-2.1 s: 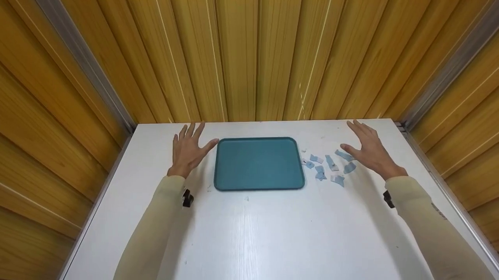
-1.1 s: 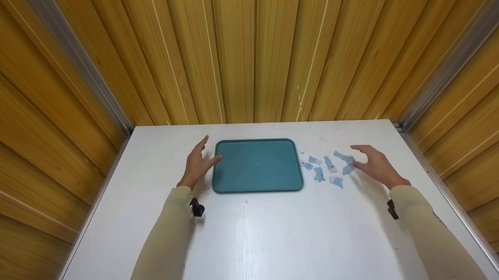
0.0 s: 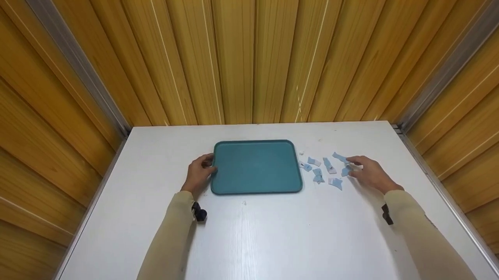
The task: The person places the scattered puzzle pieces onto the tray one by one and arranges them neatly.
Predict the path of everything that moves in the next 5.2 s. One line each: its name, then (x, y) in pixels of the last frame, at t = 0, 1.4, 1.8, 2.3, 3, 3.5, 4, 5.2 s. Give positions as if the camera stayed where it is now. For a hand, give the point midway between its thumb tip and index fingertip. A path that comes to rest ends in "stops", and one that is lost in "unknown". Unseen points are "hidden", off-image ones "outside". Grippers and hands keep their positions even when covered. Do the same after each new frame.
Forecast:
light blue pointed puzzle piece: (346, 170) (345, 172) (346, 174) (346, 174) (346, 171) (326, 163) (297, 166) (252, 175)
right hand: (353, 169) (353, 174) (356, 177) (356, 180) (354, 177) (335, 169) (307, 171) (261, 179)

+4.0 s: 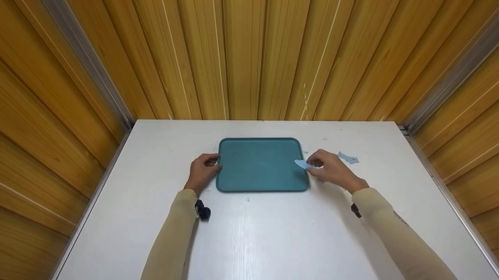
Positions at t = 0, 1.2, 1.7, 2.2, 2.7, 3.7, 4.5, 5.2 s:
light blue pointed puzzle piece: (302, 164) (256, 172) (246, 175) (238, 180) (232, 180) (228, 185) stops
right hand: (312, 170) (265, 177) (254, 180) (245, 183) (240, 183) (236, 187) (250, 179) (276, 171)

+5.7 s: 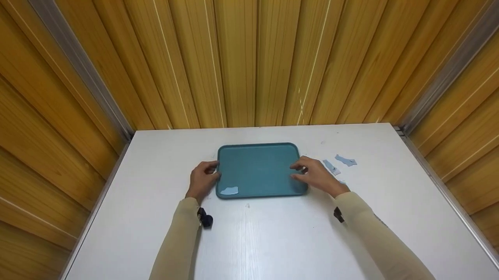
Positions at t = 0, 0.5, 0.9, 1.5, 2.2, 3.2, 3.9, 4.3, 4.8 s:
right hand: (295, 175) (314, 176) (325, 176) (336, 179) (344, 186) (347, 189) (348, 189) (348, 187) (342, 185)

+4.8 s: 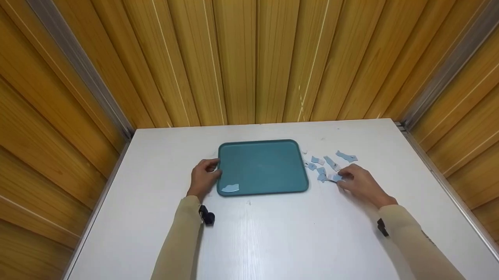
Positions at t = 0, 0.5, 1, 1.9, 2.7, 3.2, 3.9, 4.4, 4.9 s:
blue puzzle piece with white end: (335, 177) (325, 175) (313, 173) (288, 174) (268, 177) (262, 179) (254, 183) (250, 184) (249, 185)
right hand: (343, 181) (334, 177) (320, 176) (294, 177) (274, 182) (268, 184) (260, 186) (256, 188) (255, 188)

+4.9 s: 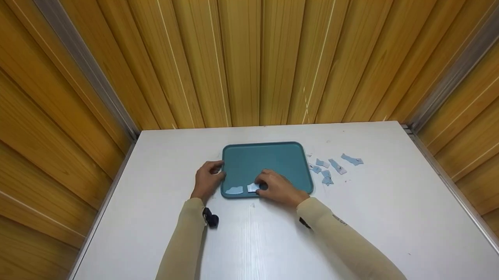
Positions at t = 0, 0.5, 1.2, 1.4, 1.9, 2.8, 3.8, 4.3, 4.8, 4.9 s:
right hand: (259, 191) (259, 191) (264, 189) (267, 185) (285, 175) (324, 172) (332, 182) (334, 183) stops

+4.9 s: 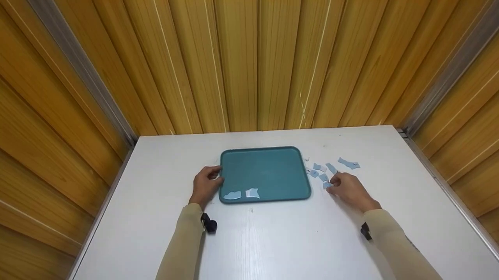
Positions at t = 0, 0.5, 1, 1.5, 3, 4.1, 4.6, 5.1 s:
small light blue puzzle piece: (327, 185) (328, 185) (327, 184) (323, 182) (288, 183) (269, 191) stops
right hand: (333, 190) (335, 190) (335, 190) (331, 185) (295, 187) (275, 195) stops

